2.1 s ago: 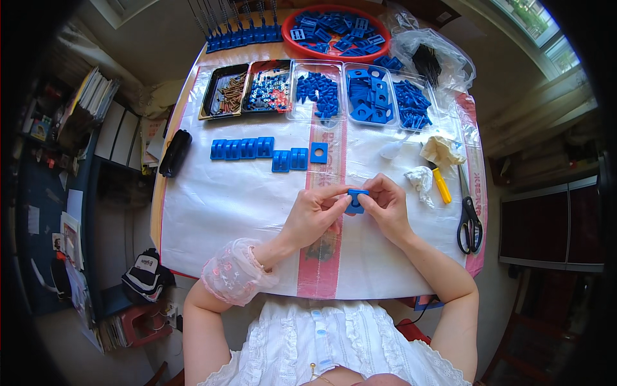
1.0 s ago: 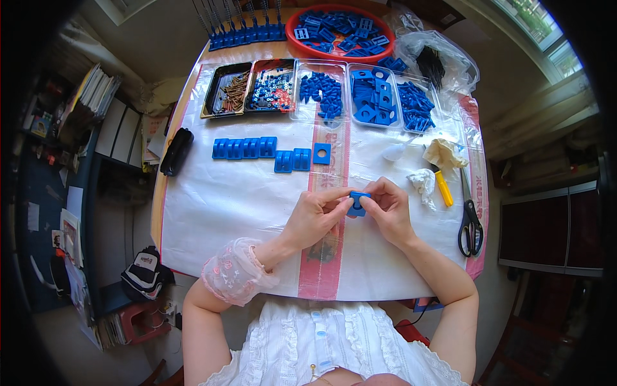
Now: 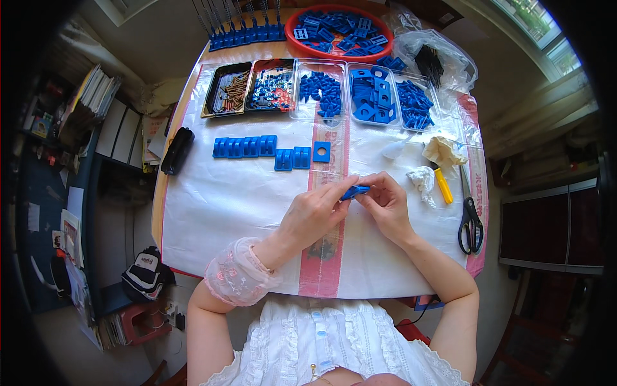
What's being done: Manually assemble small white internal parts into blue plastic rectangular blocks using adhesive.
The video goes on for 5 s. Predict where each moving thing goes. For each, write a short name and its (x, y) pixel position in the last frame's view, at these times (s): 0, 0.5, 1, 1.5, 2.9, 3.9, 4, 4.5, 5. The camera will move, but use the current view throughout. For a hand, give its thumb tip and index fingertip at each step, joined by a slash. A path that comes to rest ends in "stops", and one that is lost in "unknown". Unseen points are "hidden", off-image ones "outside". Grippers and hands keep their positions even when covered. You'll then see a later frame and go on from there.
blue ridged plastic block: (354, 192) (359, 190) (351, 199) (216, 170) stops
blue ridged plastic block: (283, 159) (283, 159) (283, 159) (283, 159) (285, 167) (287, 183) stops
blue plate with round hole: (322, 152) (322, 152) (322, 152) (322, 152) (322, 152) (322, 152) (322, 152) (350, 187) (362, 189)
left hand: (343, 202)/(356, 176) (344, 198)/(349, 176) (348, 206)/(350, 177) (217, 169)/(204, 164) (277, 179)/(288, 149) (317, 159)/(320, 138) (317, 159)/(321, 139) (346, 199)/(351, 174) (350, 184)/(356, 183)
right hand: (358, 196)/(361, 185) (361, 197)/(365, 185) (358, 202)/(359, 182) (363, 198)/(361, 179) (361, 196)/(358, 184) (360, 197)/(357, 185) (360, 196)/(356, 185) (365, 192)/(362, 187) (371, 187)/(370, 190)

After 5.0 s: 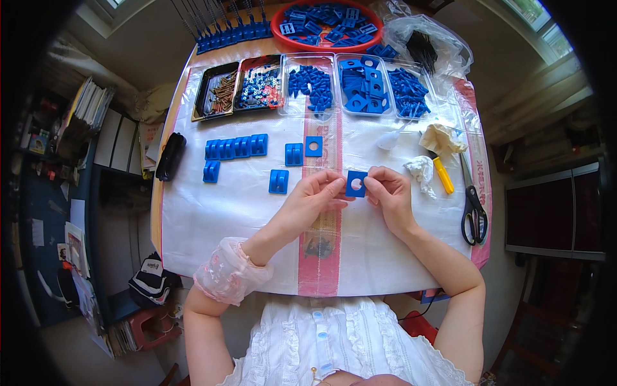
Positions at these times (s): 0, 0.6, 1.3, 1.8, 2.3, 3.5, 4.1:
small white glue bottle: (388, 141) (388, 141) (389, 142) (413, 163) (422, 163) (418, 168) (418, 170)
right hand: (366, 181)/(365, 184) (386, 172)/(386, 168) (387, 153)/(399, 139) (408, 170)/(408, 159) (437, 159)/(422, 158) (430, 159)/(420, 167) (430, 162)/(421, 167)

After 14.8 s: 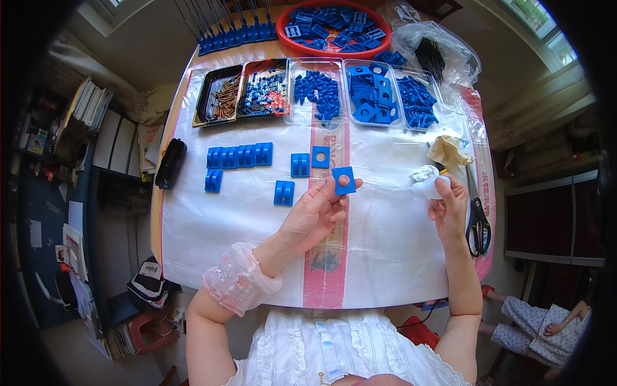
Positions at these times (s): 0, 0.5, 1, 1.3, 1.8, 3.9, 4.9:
small white glue bottle: (429, 187) (430, 188) (426, 192) (423, 193) (422, 193) (422, 193) (439, 175)
right hand: (438, 179)/(434, 184) (438, 178)/(436, 185) (434, 184)/(428, 186) (432, 182)/(423, 186) (431, 183)/(422, 187) (427, 185)/(424, 188) (454, 170)/(439, 164)

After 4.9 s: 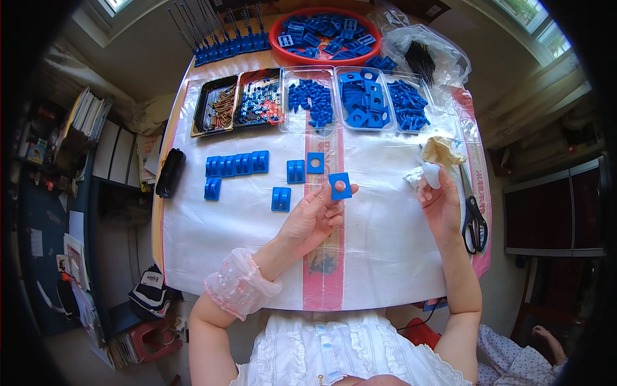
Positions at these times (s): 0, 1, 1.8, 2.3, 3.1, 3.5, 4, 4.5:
small white glue bottle: (431, 175) (436, 169) (392, 153) stops
right hand: (446, 169)/(431, 164) (436, 173)/(435, 157) (391, 160)/(400, 151) (389, 159)/(397, 150) (388, 217)/(395, 177) (343, 217)/(339, 166) (341, 206)/(332, 170) (343, 214)/(340, 173)

